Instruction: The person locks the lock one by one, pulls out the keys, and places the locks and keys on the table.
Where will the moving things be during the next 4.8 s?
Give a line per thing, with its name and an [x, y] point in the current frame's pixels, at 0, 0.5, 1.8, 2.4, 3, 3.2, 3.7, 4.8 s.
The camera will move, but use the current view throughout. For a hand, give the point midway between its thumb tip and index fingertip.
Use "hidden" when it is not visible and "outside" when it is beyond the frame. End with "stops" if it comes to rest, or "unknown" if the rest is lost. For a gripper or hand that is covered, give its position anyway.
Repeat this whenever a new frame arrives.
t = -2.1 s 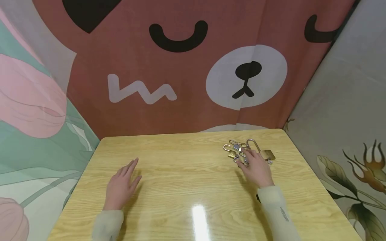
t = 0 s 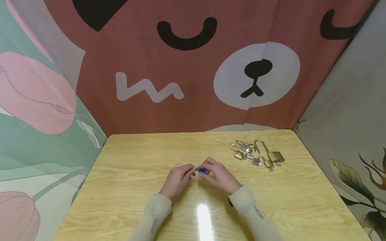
small blue padlock: [202, 171] [199, 169] [202, 168] [202, 168] [200, 169] [200, 169] [201, 168] [192, 167]
right hand: [200, 173] [201, 169] [201, 170] [203, 169] [204, 170] [204, 171] [207, 169] [211, 176]

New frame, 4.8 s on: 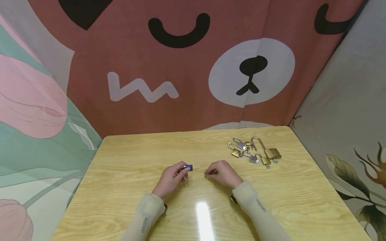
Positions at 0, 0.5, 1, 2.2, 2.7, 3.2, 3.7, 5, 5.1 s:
small blue padlock: [189, 167] [190, 168] [194, 169] [206, 169] stops
medium brass padlock: [235, 153] [235, 153] [235, 153] [235, 153] [235, 153] [235, 153] [235, 152] [205, 161] [204, 163]
left hand: [191, 171] [192, 172] [197, 172] [201, 173] [201, 175] [202, 177] [208, 173] [196, 160] [196, 160]
right hand: [208, 176] [206, 176] [198, 173] [207, 171] [209, 173] [209, 169] [235, 154] [208, 162] [206, 164]

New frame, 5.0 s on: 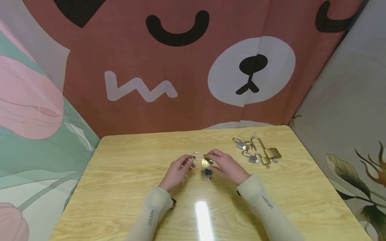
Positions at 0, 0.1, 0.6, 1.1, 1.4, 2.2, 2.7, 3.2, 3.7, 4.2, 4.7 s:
medium brass padlock: [205, 162] [203, 164] [203, 163] [203, 159] [203, 158] [201, 159] [199, 158] [198, 163] [189, 160] [189, 162] [190, 163]
silver keys on a ring: [212, 163] [210, 165] [211, 161] [213, 157] [213, 158] [210, 157] [206, 158] [208, 155] [210, 151] [205, 159] [203, 160]
right hand: [207, 162] [206, 165] [204, 164] [205, 159] [205, 159] [202, 160] [199, 160] [202, 158] [212, 151] [206, 158] [206, 161]

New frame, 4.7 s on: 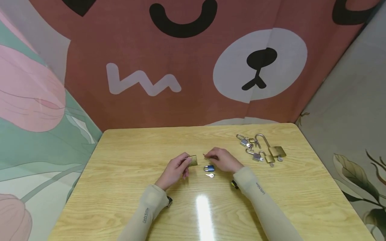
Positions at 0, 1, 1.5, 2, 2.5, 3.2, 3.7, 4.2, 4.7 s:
medium brass padlock: [192, 161] [195, 162] [197, 160] [198, 160] [197, 164] stops
right hand: [208, 158] [195, 162] [194, 159] [197, 160] [197, 165] [197, 167] [214, 152] [254, 155] [252, 156]

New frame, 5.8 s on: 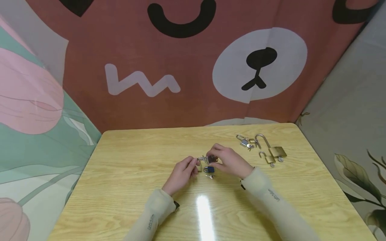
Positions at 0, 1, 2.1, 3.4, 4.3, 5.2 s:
silver padlock: [212, 159] [206, 157] [205, 161] stops
small silver key: [219, 160] hidden hidden hidden [226, 158] [231, 157]
right hand: [210, 161] [206, 154] [205, 157] [210, 161] [228, 159] [231, 157]

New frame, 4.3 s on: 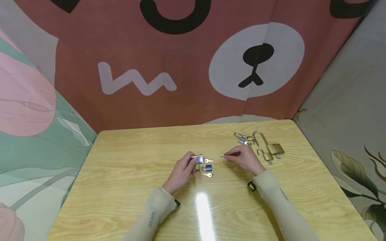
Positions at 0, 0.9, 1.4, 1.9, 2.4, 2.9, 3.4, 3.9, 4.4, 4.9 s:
silver padlock: [199, 159] [201, 160] [207, 166] [210, 165] [215, 163] [223, 154] [221, 159] stops
left hand: [200, 161] [202, 162] [209, 164] [213, 162] [216, 165] [216, 163] [220, 166] stops
right hand: [226, 157] [228, 156] [207, 166] [207, 165] [212, 161] [223, 154] [222, 160] [222, 161] [236, 142] [242, 141]

